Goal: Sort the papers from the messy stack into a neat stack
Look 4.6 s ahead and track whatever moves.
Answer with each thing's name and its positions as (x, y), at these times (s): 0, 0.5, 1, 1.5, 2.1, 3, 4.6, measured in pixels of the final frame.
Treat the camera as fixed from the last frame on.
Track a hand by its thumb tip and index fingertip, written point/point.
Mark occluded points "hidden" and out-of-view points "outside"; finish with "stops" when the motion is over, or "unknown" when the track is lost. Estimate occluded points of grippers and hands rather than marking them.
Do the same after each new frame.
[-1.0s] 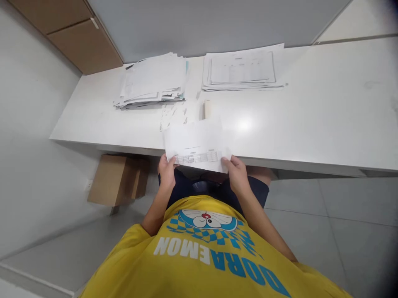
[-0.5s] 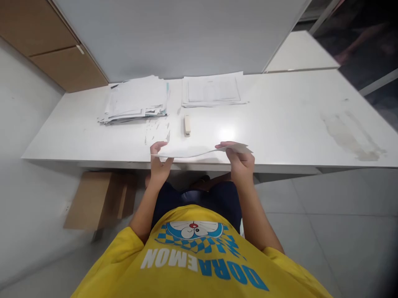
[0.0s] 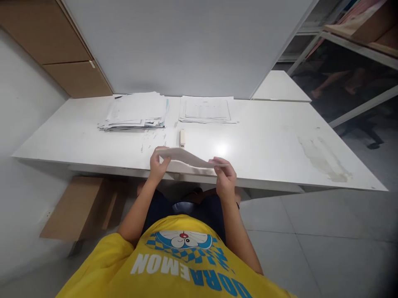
white sheets with printed table: (190, 160) (194, 155) (199, 159) (198, 159) (211, 151) (202, 108) (206, 108)
left hand: (170, 154)/(168, 152) (169, 156)/(166, 153) (171, 154)/(169, 143) (175, 150)/(185, 141) (174, 147)/(182, 137) (171, 148)/(178, 147) (154, 128)/(154, 120)
right hand: (215, 166)/(213, 159) (213, 161)/(213, 156) (223, 162)/(222, 156) (223, 164)/(220, 160) (240, 159)/(239, 156) (220, 116)/(216, 113) (234, 131)/(230, 128)

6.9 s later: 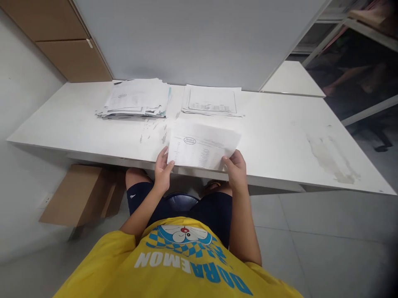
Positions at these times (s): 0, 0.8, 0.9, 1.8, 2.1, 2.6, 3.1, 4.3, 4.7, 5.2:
white sheets with oval logo: (203, 147) (204, 152) (207, 162) (209, 151) (210, 152) (212, 152) (212, 139) (218, 145) (214, 153) (197, 156)
left hand: (174, 161)/(166, 147) (177, 155)/(176, 148) (178, 158)/(176, 151) (178, 159)/(177, 165) (178, 161)/(178, 166) (178, 164)/(176, 167) (193, 169)/(195, 167) (197, 145)/(185, 120) (180, 156)/(175, 142) (173, 151)/(178, 141)
right hand: (223, 156)/(225, 151) (228, 153)/(226, 154) (230, 157)/(229, 158) (231, 163)/(232, 161) (232, 164)/(231, 161) (234, 165)/(233, 164) (226, 163)/(225, 160) (237, 151)/(236, 149) (244, 158)/(249, 159) (229, 159)/(223, 158)

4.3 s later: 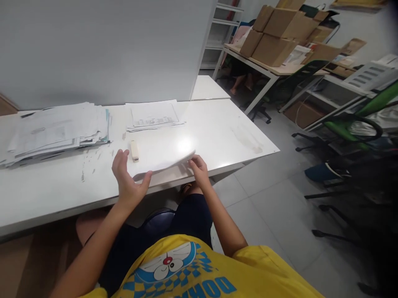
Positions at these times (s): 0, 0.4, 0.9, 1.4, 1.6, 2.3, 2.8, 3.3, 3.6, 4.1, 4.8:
white sheets with oval logo: (165, 166) (170, 170) (155, 179) (156, 181) (158, 182) (159, 173) (161, 172) (162, 170) (161, 169) (159, 120) (152, 118)
left hand: (149, 168)/(127, 150) (136, 186)/(127, 172) (130, 180)/(134, 166) (133, 176)/(123, 161) (132, 177)/(127, 163) (134, 168)/(130, 161) (140, 171)/(141, 158) (146, 167)/(144, 161) (141, 161)/(142, 156) (142, 158)/(136, 148) (143, 160)/(136, 149)
right hand: (189, 159)/(188, 157) (196, 164)/(200, 163) (186, 168)/(181, 168) (186, 175)/(183, 174) (188, 175)/(186, 175) (189, 171)/(184, 168) (192, 169)/(186, 165) (193, 168)/(186, 164) (188, 166)/(185, 164) (181, 120)/(176, 117) (164, 123)/(165, 120)

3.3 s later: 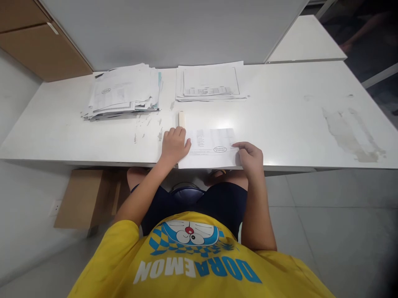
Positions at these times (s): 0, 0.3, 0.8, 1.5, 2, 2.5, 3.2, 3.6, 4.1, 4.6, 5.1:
white sheets with oval logo: (207, 148) (206, 147) (214, 86) (204, 84) (204, 84) (205, 84) (207, 88) stops
white sheets with oval logo: (119, 89) (119, 89) (119, 89) (119, 89) (119, 89) (119, 89) (117, 99) (126, 116) (138, 153) (151, 178) (145, 182)
white sheets with grey-bordered form: hidden hidden hidden hidden hidden hidden hidden (110, 129) (113, 163) (124, 171) (124, 165)
left hand: (188, 140)/(186, 134) (184, 134)/(185, 128) (185, 130)/(181, 118) (185, 133)/(181, 120) (185, 133)/(182, 120) (186, 134)/(181, 119) (129, 119)/(126, 107) (134, 132)/(135, 120) (143, 172)/(148, 163) (146, 188)/(138, 181) (117, 173)/(117, 174)
right hand: (242, 154)/(233, 148) (236, 150)/(232, 147) (241, 89)/(236, 84) (216, 91)/(217, 87) (205, 100)/(205, 92) (206, 98)/(206, 94) (215, 94)/(212, 93) (219, 107)/(213, 103) (199, 149)/(192, 152) (176, 174)/(177, 171) (167, 176)/(169, 173)

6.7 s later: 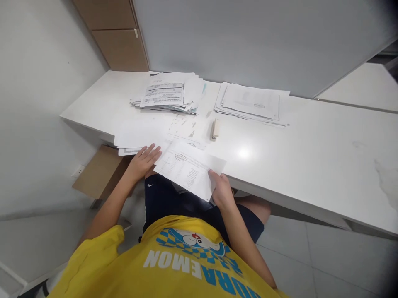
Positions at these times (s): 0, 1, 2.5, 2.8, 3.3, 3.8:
white sheets with oval logo: (189, 168) (219, 178) (218, 155) (222, 154) (235, 152) (238, 153)
left hand: (154, 161)/(163, 155) (197, 176)/(208, 172) (189, 137)/(190, 130) (198, 136)/(200, 131) (209, 140)/(214, 130) (208, 140)/(221, 131)
right hand: (210, 169)/(207, 168) (250, 172)/(243, 168) (242, 160)/(241, 156) (246, 159)/(244, 154) (261, 161)/(260, 154) (264, 164)/(262, 154)

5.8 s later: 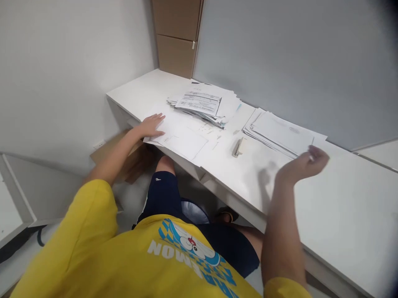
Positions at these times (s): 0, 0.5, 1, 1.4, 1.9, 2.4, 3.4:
white sheets with thin border: (186, 141) (181, 144) (209, 179) (228, 170) (247, 167) (247, 169) (253, 164)
left hand: (165, 131)/(166, 116) (164, 118)/(166, 113) (184, 161)/(186, 160) (205, 153)/(200, 143) (226, 153)/(223, 127) (231, 133)/(239, 130) (246, 153)/(254, 141)
right hand: (299, 156)/(299, 147) (200, 160)/(198, 160) (247, 191)/(236, 187) (264, 185)/(272, 175) (269, 183)/(267, 182) (270, 182)/(271, 175) (277, 180)/(279, 173)

